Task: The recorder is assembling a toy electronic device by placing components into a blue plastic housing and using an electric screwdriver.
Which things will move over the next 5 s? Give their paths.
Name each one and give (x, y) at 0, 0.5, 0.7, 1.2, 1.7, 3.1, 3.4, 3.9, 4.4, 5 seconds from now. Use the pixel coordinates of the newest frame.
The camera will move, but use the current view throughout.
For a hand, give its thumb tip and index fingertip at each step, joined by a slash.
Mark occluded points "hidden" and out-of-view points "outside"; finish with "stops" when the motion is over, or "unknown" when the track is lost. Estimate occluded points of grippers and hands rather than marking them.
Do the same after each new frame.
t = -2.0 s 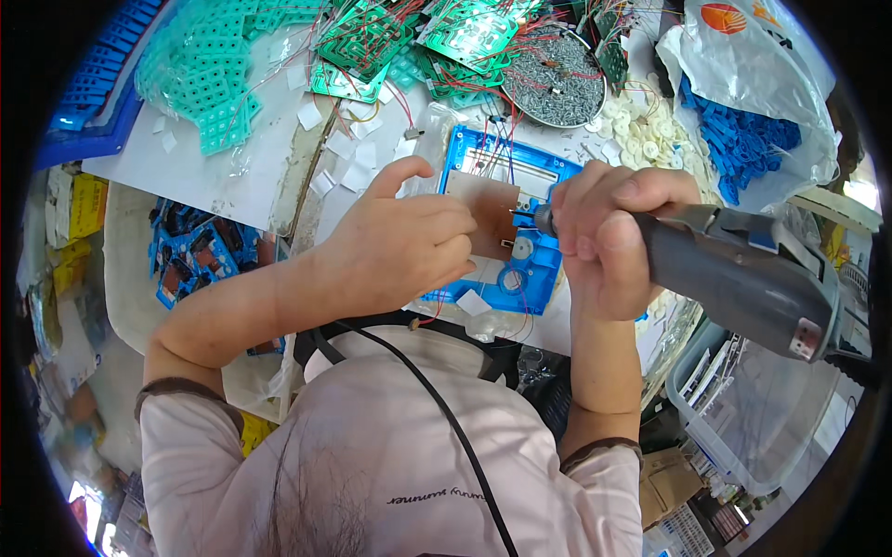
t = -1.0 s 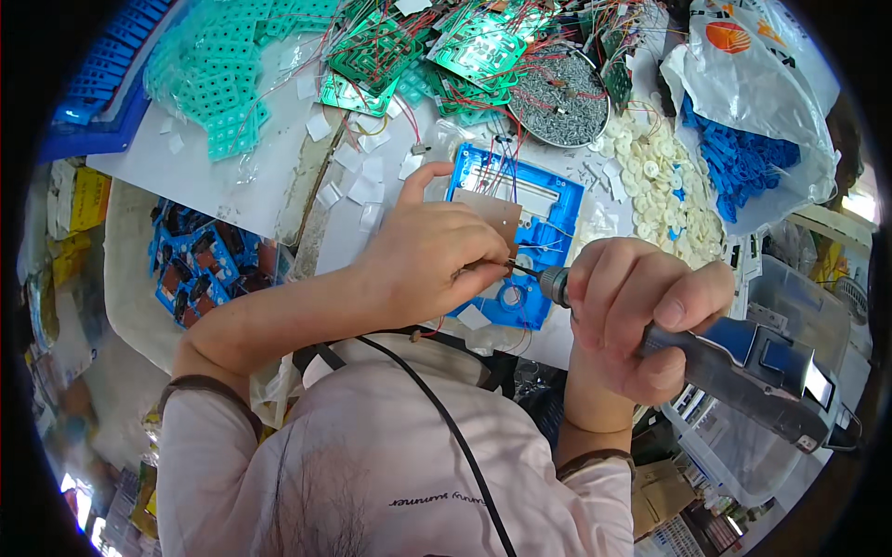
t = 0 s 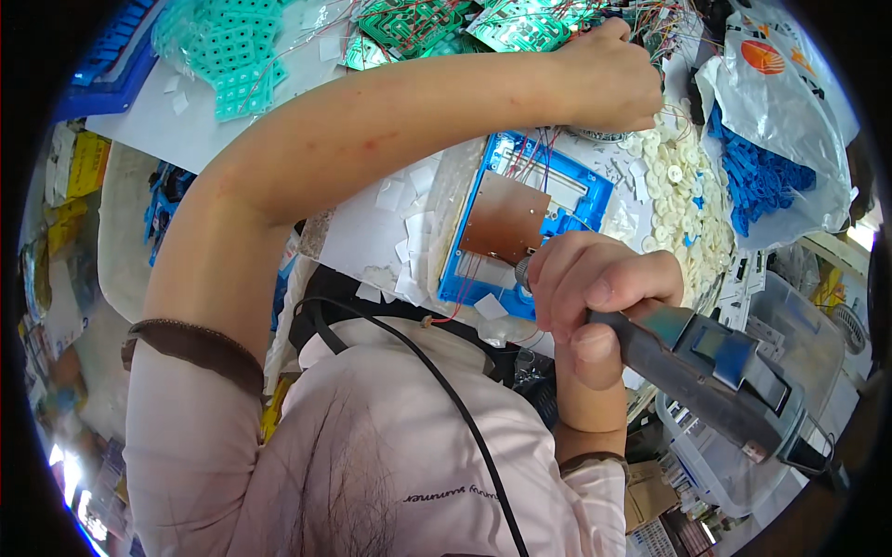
gray electric screwdriver: (683, 362) (698, 378) (702, 377) (701, 334) (689, 278) hidden (759, 246) stops
long thin red wire pair: (452, 312) (452, 312) (452, 312) (452, 312) (452, 312) (471, 275) (471, 269) (474, 264) (504, 243) (506, 245)
left hand: (633, 118)/(620, 108) (492, 234)/(497, 226) (484, 254)/(491, 247) (473, 255)/(476, 228) (462, 277)/(461, 254) (467, 254)/(487, 252) (473, 244)/(488, 231) (478, 244)/(488, 231) (477, 241)/(493, 236) (472, 245)/(484, 241)
right hand: (552, 345)/(597, 293) (589, 393)/(630, 323) (617, 423)/(659, 325) (600, 346)/(638, 253) (509, 206)/(555, 185) (507, 259)/(509, 240) (509, 252)/(513, 237) (516, 252)/(523, 244) stops

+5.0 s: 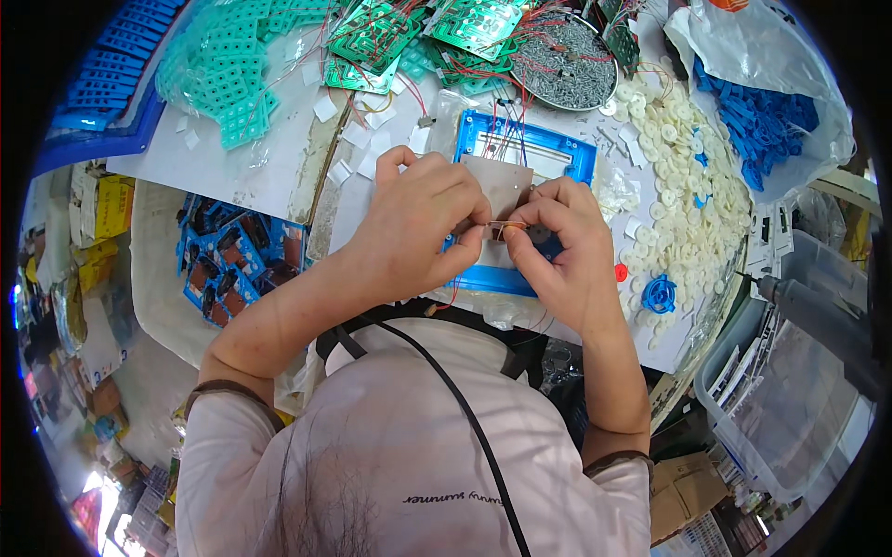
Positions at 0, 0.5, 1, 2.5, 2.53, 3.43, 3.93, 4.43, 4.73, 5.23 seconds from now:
long thin red wire pair: (496, 226) (493, 242) (501, 239) (484, 246) (484, 246) (477, 249) (462, 273) (482, 243) (480, 237) (486, 223)
left hand: (465, 232)/(472, 224) (471, 243)/(479, 239) (475, 242)/(487, 235) (474, 244)/(482, 228) (473, 244)/(481, 229) (473, 262)/(470, 240) (441, 312)/(431, 313) (472, 217)/(467, 237) (475, 217)/(474, 231) (490, 239)/(485, 243)
right hand: (512, 235)/(518, 224) (508, 252)/(510, 227) (510, 256)/(513, 242) (505, 266)/(498, 249) (505, 265)/(498, 247) (477, 307)/(485, 252) (486, 297)/(489, 250) (481, 309)/(461, 248) (490, 315)/(478, 249) (493, 305)/(472, 253)

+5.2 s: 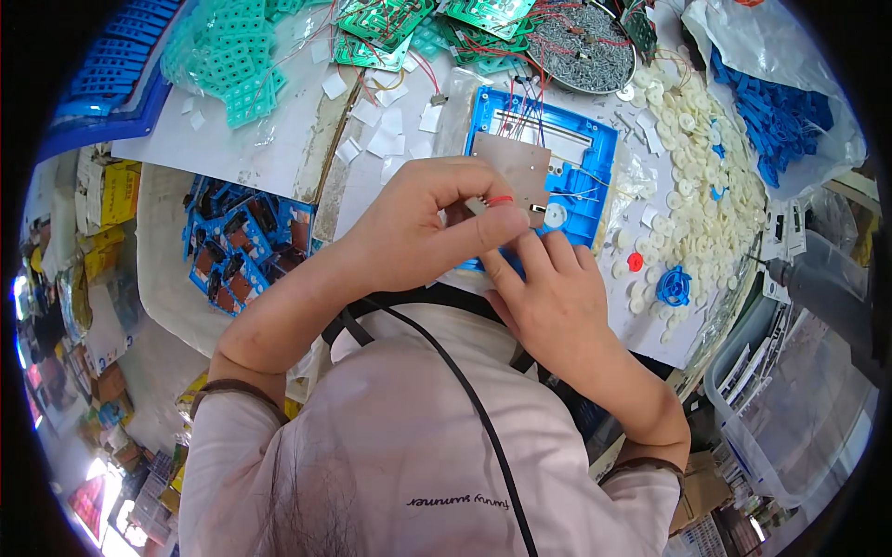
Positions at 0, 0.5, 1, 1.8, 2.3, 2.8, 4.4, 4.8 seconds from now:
long thin red wire pair: (499, 203) (554, 251) (542, 270) (544, 270) (561, 271) (568, 310) (538, 261) (538, 261)
blue wire pair with black tip: (541, 121) (541, 121) (541, 121) (541, 121) (541, 121) (541, 121) hidden (563, 131)
left hand: (504, 218)/(498, 224) (540, 335)/(511, 262) (497, 291)/(508, 270) (488, 280)/(494, 271) (511, 304)/(553, 284) (513, 299)/(546, 285) (539, 159)/(549, 127) (545, 169)/(574, 109)
right hand: (505, 290)/(485, 234) (535, 271)/(560, 202) (556, 292)/(563, 279) (549, 290)/(557, 274) (558, 290)/(557, 273) (569, 280)/(564, 270) (602, 188)/(604, 170) (570, 162)/(576, 144)

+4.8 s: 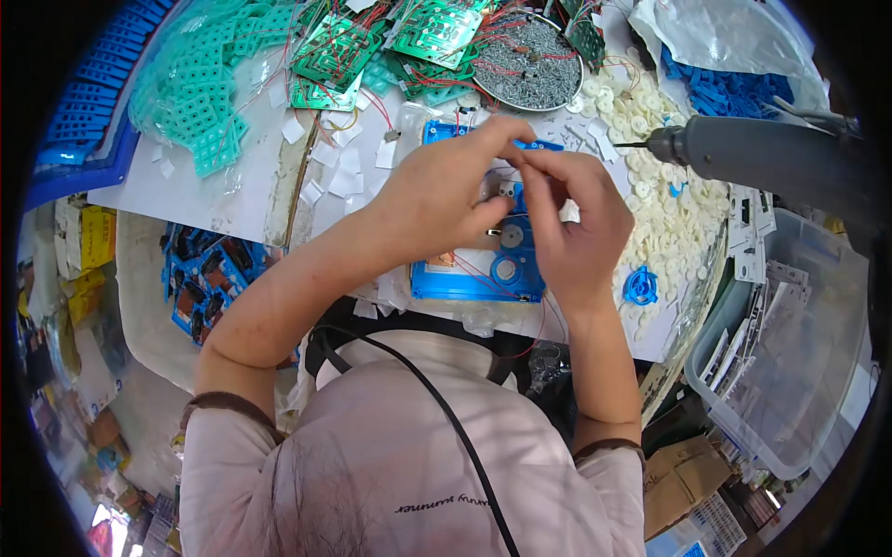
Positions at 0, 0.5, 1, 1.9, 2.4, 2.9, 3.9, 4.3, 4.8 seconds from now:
blue wire pair with black tip: (513, 156) (470, 149) (493, 150) (514, 192) hidden hidden hidden hidden hidden
left hand: (499, 193)/(523, 132) (465, 208)/(485, 176) (481, 131)/(461, 101) (500, 177)/(499, 165) (491, 195)/(491, 180) (492, 182)/(497, 170) (500, 169)/(492, 163) (499, 165)/(490, 160) (494, 177)/(496, 168)
right hand: (523, 185)/(526, 168) (522, 118)/(506, 95) (522, 159)/(526, 152) (529, 231)/(527, 216) (514, 242)/(512, 225) (538, 224)/(534, 209) (526, 227)/(519, 203) (525, 229)/(516, 204) (517, 227)/(506, 185)

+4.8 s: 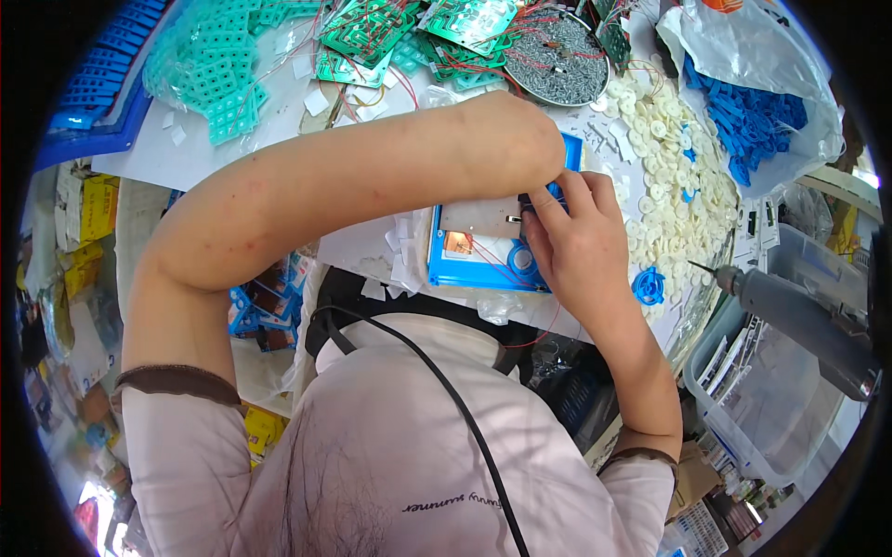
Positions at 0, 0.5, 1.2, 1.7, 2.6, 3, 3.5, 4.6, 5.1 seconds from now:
short red wire pair with black tip: hidden (478, 128) (475, 135) (509, 164) (492, 187) (494, 181) (500, 165) (505, 165) hidden
left hand: (515, 166)/(517, 158) (452, 231)/(475, 202) (493, 119)/(488, 103) (497, 172)/(498, 157) (477, 191)/(487, 178) (479, 189)/(485, 175) (482, 170)/(486, 157) (488, 169)/(492, 155) (487, 179)/(478, 158)
right hand: (535, 217)/(528, 174) (544, 224)/(535, 179) (775, 307)/(841, 321) (521, 174)/(529, 165) (647, 34)/(651, 24) (647, 40)/(657, 32) (755, 262)/(757, 234) (539, 224)/(554, 152) (538, 216)/(540, 158)

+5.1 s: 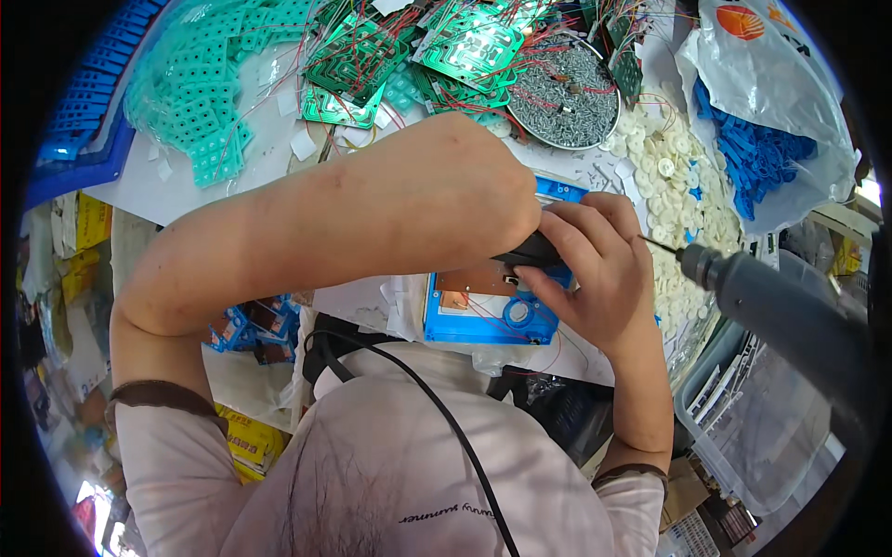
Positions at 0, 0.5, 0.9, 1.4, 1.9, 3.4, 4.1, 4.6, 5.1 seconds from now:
black plastic mechanism: (524, 248) (529, 258) (514, 238) (507, 240) (498, 241) (496, 240) (504, 236) stops
left hand: (484, 237)/(476, 215) (487, 252)/(475, 225) (453, 266)/(474, 228) (466, 275)/(487, 232) (485, 222)/(477, 209) (496, 216)/(478, 204) (534, 156)/(517, 147) (552, 116)/(555, 111) (598, 133)/(580, 117)
right hand: (535, 270)/(541, 215) (524, 268)/(518, 223) (528, 270)/(513, 234) (536, 275)/(520, 231) (534, 271)/(524, 227) (541, 275)/(519, 231) (534, 265)/(546, 212) (798, 457)/(833, 417) (785, 323)/(808, 226)

